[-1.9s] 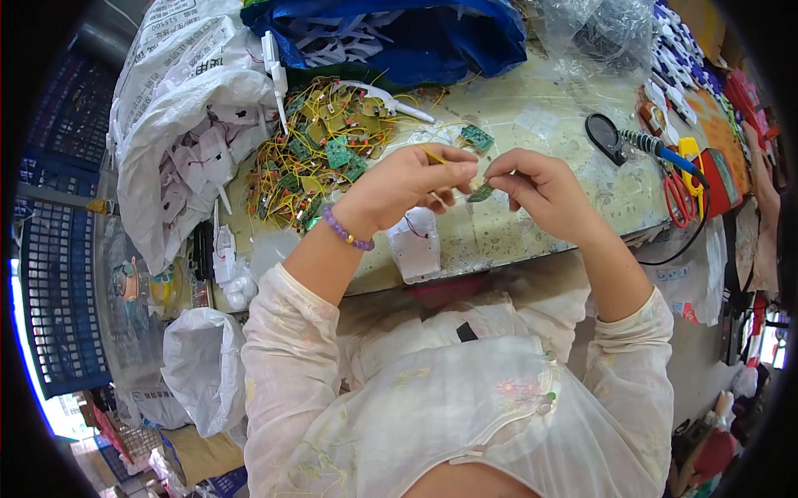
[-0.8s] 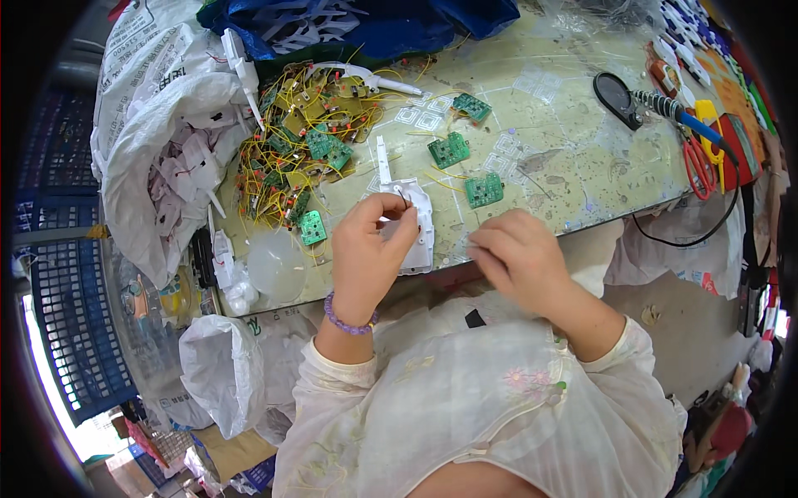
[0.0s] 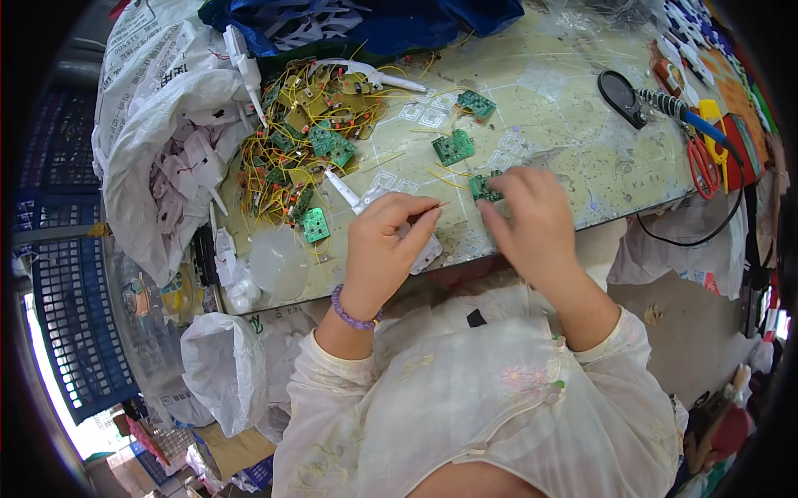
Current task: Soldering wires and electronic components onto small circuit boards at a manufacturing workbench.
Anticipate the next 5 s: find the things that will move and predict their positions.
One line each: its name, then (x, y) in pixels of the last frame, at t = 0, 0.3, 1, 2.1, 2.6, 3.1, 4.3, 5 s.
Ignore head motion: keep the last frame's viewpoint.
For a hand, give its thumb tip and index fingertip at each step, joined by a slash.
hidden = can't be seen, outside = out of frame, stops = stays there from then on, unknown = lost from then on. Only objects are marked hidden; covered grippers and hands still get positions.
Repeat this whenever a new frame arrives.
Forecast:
blue-handled soldering iron: (692, 118) (692, 118) (692, 118) (694, 120) (665, 229) (558, 244) (538, 250) (535, 251)
green circuit board with yellow wires: (486, 187) (475, 187) (474, 185) (471, 185) (474, 184) (470, 184) hidden (472, 184)
white plastic casing with red and black wires: (401, 228) (398, 209) (420, 223) stops
left hand: (431, 213)/(432, 203) (457, 214)/(454, 207) (451, 206)/(457, 194) (454, 210)/(452, 204) stops
right hand: (491, 211)/(495, 187) (490, 198)/(489, 166) (494, 263)/(486, 247) (682, 125)/(697, 124) (704, 261)/(711, 244) (588, 294)/(595, 274) (554, 298)/(562, 284) (553, 304)/(560, 289)

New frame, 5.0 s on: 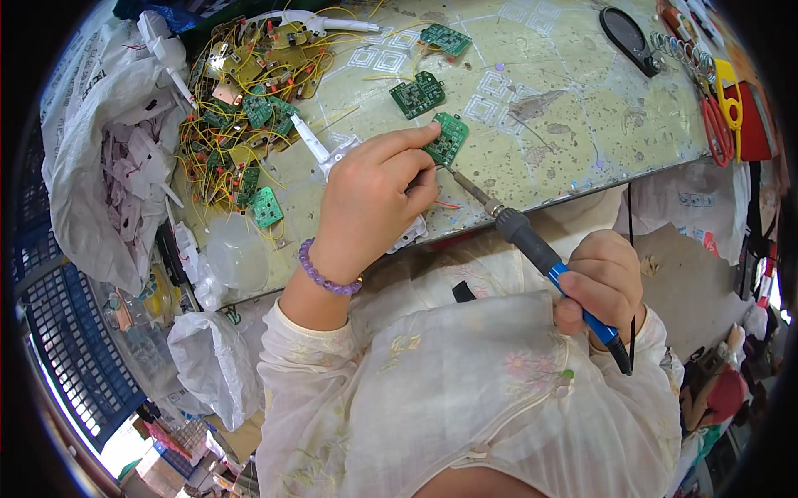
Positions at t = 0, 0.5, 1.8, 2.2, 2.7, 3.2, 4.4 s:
blue-handled soldering iron: (534, 245) (534, 246) (579, 220) (580, 221) (577, 220) (565, 226) (532, 241)
left hand: (426, 170)/(423, 165) (425, 169)/(423, 165) (428, 175)/(426, 163) (428, 196)/(416, 173) (422, 187)/(422, 170) (424, 178)/(425, 169) (425, 173)/(423, 166)
right hand: (552, 290)/(562, 278) (549, 288)/(560, 276) (604, 300)/(615, 256) (601, 284)/(617, 257) (606, 288)/(616, 250) (586, 280)/(601, 258) (547, 289)/(559, 277)

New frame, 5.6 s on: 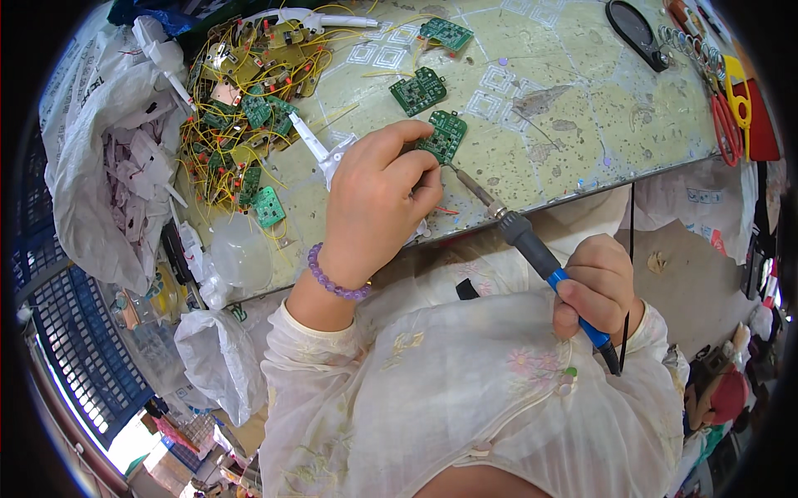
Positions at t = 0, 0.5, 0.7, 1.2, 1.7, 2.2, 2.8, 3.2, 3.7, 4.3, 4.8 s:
blue-handled soldering iron: (534, 250) (564, 235) (581, 231) (579, 231) (566, 232) (554, 231) (550, 230) (548, 230) (550, 228) (553, 231) (717, 166)
right hand: (550, 300)/(560, 289) (584, 294)/(594, 270) (605, 303)/(614, 262) (610, 291)/(619, 258) (594, 281)/(602, 256) (579, 273)/(589, 257) (574, 271)/(582, 256) (571, 273)/(580, 258) (575, 270)/(584, 254) (580, 280)/(589, 256) (751, 232)/(740, 206)

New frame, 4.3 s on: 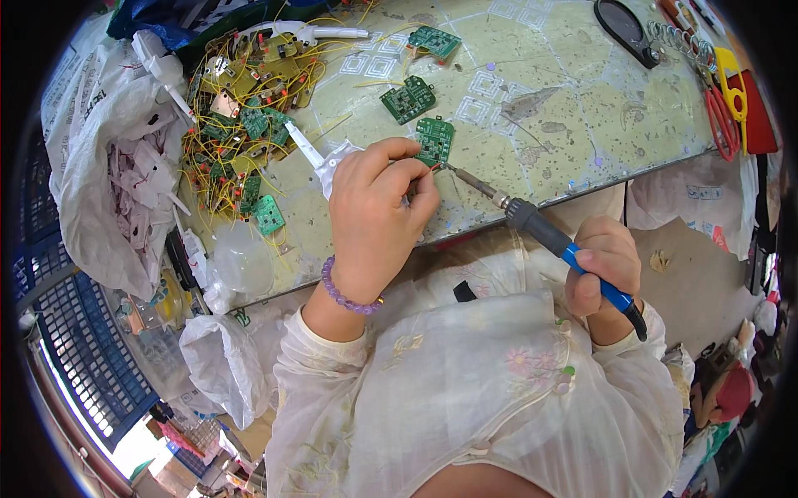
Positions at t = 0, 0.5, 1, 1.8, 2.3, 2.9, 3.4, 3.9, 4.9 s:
blue-handled soldering iron: (544, 232) (707, 158) hidden (721, 72) stops
green circuit board with yellow wires: (434, 141) (435, 140) (430, 143) (441, 145) (440, 153) (382, 188) (293, 160) hidden hidden
small green circuit board: (408, 100) (408, 100) (408, 100) (408, 100) (408, 100) (408, 100) (408, 100) (408, 100) (387, 54)
left hand: (418, 176)/(420, 169) (423, 177)/(420, 173) (421, 176)/(417, 172) (431, 187)/(431, 174) (394, 185)/(390, 176) (380, 138)/(396, 110) (306, 124)/(298, 104) (333, 120)/(318, 103) (327, 149)/(319, 137)
right hand: (573, 279)/(581, 255) (750, 225)/(738, 199) unknown

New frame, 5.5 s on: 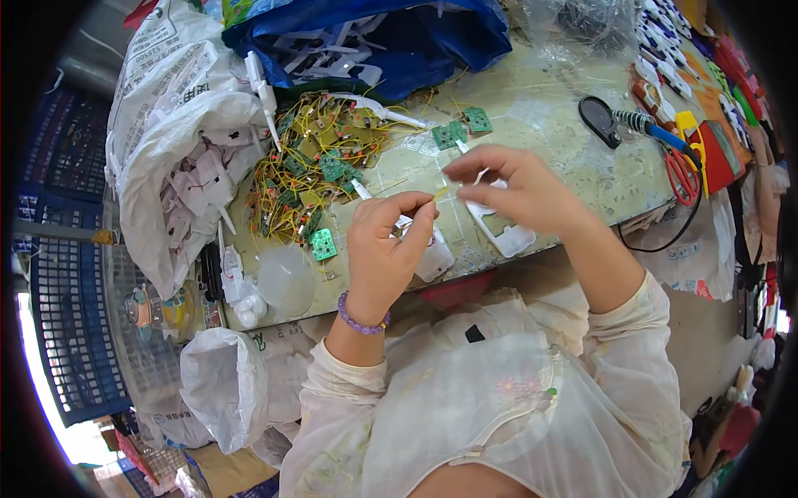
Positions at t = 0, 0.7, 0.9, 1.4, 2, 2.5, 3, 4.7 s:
blue-handled soldering iron: (658, 132) (658, 132) (658, 132) (658, 132) (658, 132) (673, 226) (566, 254) (551, 233)
left hand: (430, 213)/(426, 204) (458, 220)/(458, 210) (460, 221)/(461, 211) (461, 223)/(456, 220) (459, 212)/(458, 207) (477, 208)/(472, 205) stops
right hand: (461, 195)/(450, 179) (475, 209)/(474, 202) (477, 212)/(475, 207) (493, 226)/(494, 202) (649, 151)/(661, 159) (726, 244)/(709, 239) (582, 300)/(597, 273) (567, 258)/(574, 245)

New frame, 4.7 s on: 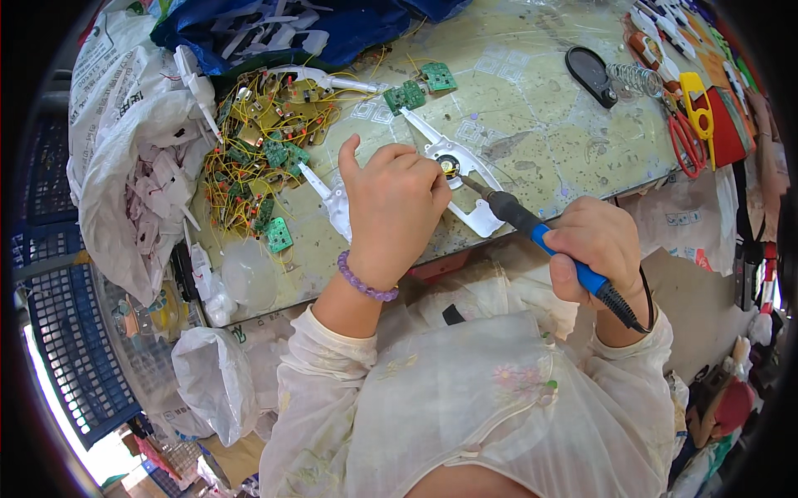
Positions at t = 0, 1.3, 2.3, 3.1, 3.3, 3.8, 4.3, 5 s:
blue-handled soldering iron: (524, 220) (563, 217) (535, 215) (524, 209) (537, 213) (699, 184) (677, 89) (662, 93)
white plastic casing with red and black wires: (349, 218) (349, 218) (349, 218) (349, 218) (349, 218) (349, 218) (375, 233) (369, 238)
left hand: (438, 177)/(434, 179) (440, 183)/(442, 179) (444, 187)/(441, 181) (443, 186)/(441, 180) (444, 183)/(442, 187) (438, 186)/(435, 180) (358, 192)/(351, 174) (407, 197)/(387, 157)
right hand: (546, 248)/(554, 235) (598, 259)/(601, 231) (560, 251)/(574, 233) (540, 240)/(552, 226) (553, 246)/(566, 234) (727, 242)/(723, 225) (669, 70)/(673, 77) (466, 210)/(490, 136)

